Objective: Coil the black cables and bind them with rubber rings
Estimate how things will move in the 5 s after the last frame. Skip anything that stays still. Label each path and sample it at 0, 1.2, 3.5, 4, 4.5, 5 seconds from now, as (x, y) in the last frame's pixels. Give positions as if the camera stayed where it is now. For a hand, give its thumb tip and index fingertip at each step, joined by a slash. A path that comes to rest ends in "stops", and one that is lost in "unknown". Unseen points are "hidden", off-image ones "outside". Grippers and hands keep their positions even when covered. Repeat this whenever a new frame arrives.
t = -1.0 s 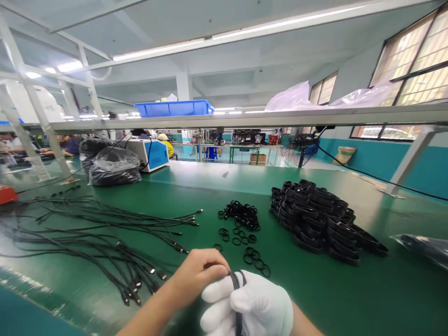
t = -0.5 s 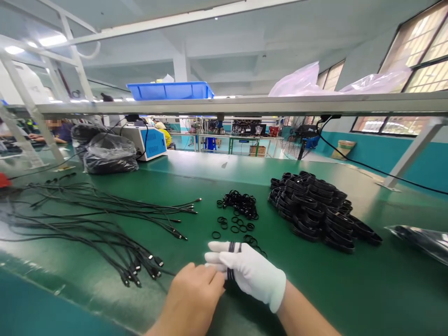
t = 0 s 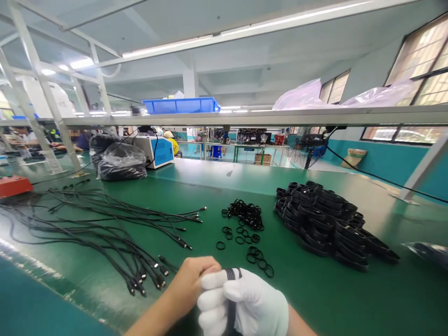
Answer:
black cable: (231, 291) (223, 304) (242, 328) (225, 322) (218, 312) (221, 294)
left hand: (216, 272)/(218, 283) (213, 280)/(212, 277) (229, 317)/(247, 307) (213, 303)/(234, 308) (210, 293)/(225, 304) (213, 288)/(215, 282)

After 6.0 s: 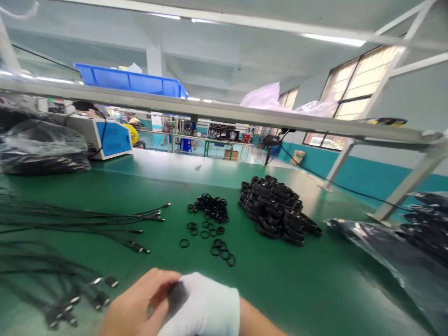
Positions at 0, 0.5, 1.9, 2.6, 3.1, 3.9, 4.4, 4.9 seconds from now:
black cable: (176, 297) (175, 308) (191, 282) (181, 296) (200, 271) (198, 261) (197, 265) (180, 294)
black rubber ring: (184, 244) (184, 244) (184, 244) (184, 244) (185, 245) (185, 274) (172, 293) (189, 318)
left hand: (171, 292)/(180, 283) (162, 297)/(178, 295) (186, 312)/(184, 320) (166, 289)/(179, 288) (177, 248)/(181, 245) (181, 276)/(177, 288) (157, 309)/(165, 294) (176, 330)/(184, 289)
right hand: outside/(156, 331) outside (173, 283)/(181, 289) outside/(165, 327) (185, 268)/(188, 265) (190, 272)/(196, 266) (181, 293)/(176, 266) outside/(173, 259)

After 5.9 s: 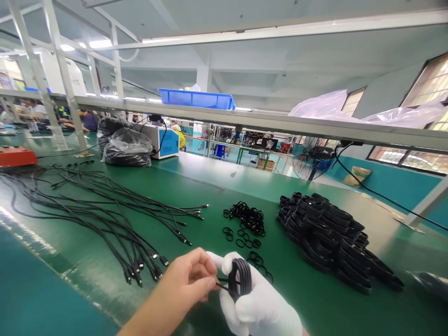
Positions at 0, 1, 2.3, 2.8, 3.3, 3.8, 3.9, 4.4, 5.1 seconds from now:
black cable: (241, 279) (215, 276) (223, 274) (218, 275) (218, 275) (216, 282) (215, 283) (221, 274) (217, 283)
black rubber ring: (224, 285) (215, 280) (216, 282) hidden hidden hidden hidden hidden (216, 280)
left hand: (218, 280)/(218, 280) (224, 261)/(221, 256) (211, 287)/(207, 297) (223, 282)/(212, 286) (213, 271)/(212, 276) (205, 271)/(217, 272) (204, 269)/(216, 272) (212, 273)/(215, 278) (209, 279)/(218, 257)
right hand: (239, 317)/(226, 274) (209, 294)/(205, 258) (213, 307)/(214, 262) (207, 311)/(207, 265) (210, 301)/(207, 268) (208, 323)/(200, 276) (207, 320)/(200, 275) (214, 302)/(209, 274) (226, 278)/(201, 286)

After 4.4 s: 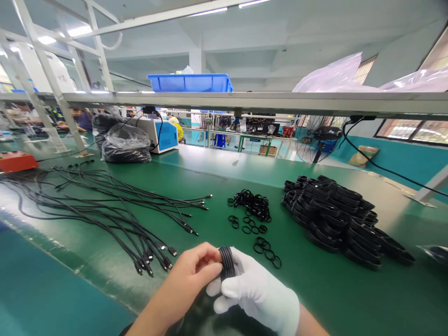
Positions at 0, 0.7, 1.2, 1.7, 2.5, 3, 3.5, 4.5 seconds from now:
black cable: (227, 263) (223, 272) (226, 258) (224, 259) (306, 212) (354, 208) hidden hidden
black rubber ring: hidden (223, 270) (226, 257) (224, 258) hidden hidden hidden hidden
left hand: (218, 262)/(221, 267) (215, 269)/(223, 247) (212, 254)/(216, 237) (214, 262)/(217, 239) unknown
right hand: (222, 291)/(215, 264) (232, 267)/(207, 276) (223, 274)/(222, 244) (220, 272)/(224, 242) (301, 217)/(306, 205) (353, 202)/(355, 200) (345, 186)/(338, 180) (214, 258)/(211, 247)

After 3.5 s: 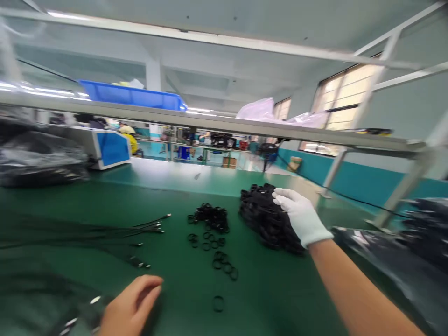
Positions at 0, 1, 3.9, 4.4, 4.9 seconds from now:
black cable: hidden (66, 286) (204, 285) (204, 290) (203, 286)
left hand: (162, 287)/(164, 287) (93, 257)/(91, 249) (176, 261)/(174, 277) unknown
right hand: (278, 196)/(275, 191) (169, 297)/(167, 283) (206, 280)/(182, 282) (203, 255)/(194, 258) (210, 273)/(192, 273)

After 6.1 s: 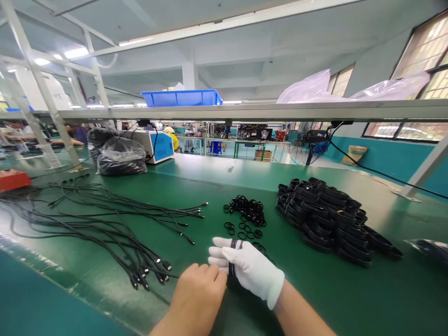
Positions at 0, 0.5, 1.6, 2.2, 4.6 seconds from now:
black cable: (232, 259) (223, 286) (217, 296) (224, 296) (215, 289)
left hand: (213, 280)/(218, 286) (208, 263)/(211, 273) (207, 275)/(206, 274) (218, 270)/(211, 271) (206, 277)/(221, 284)
right hand: (224, 251)/(217, 245) (228, 283)/(220, 282) (205, 293)/(192, 300) (221, 289)/(202, 302) unknown

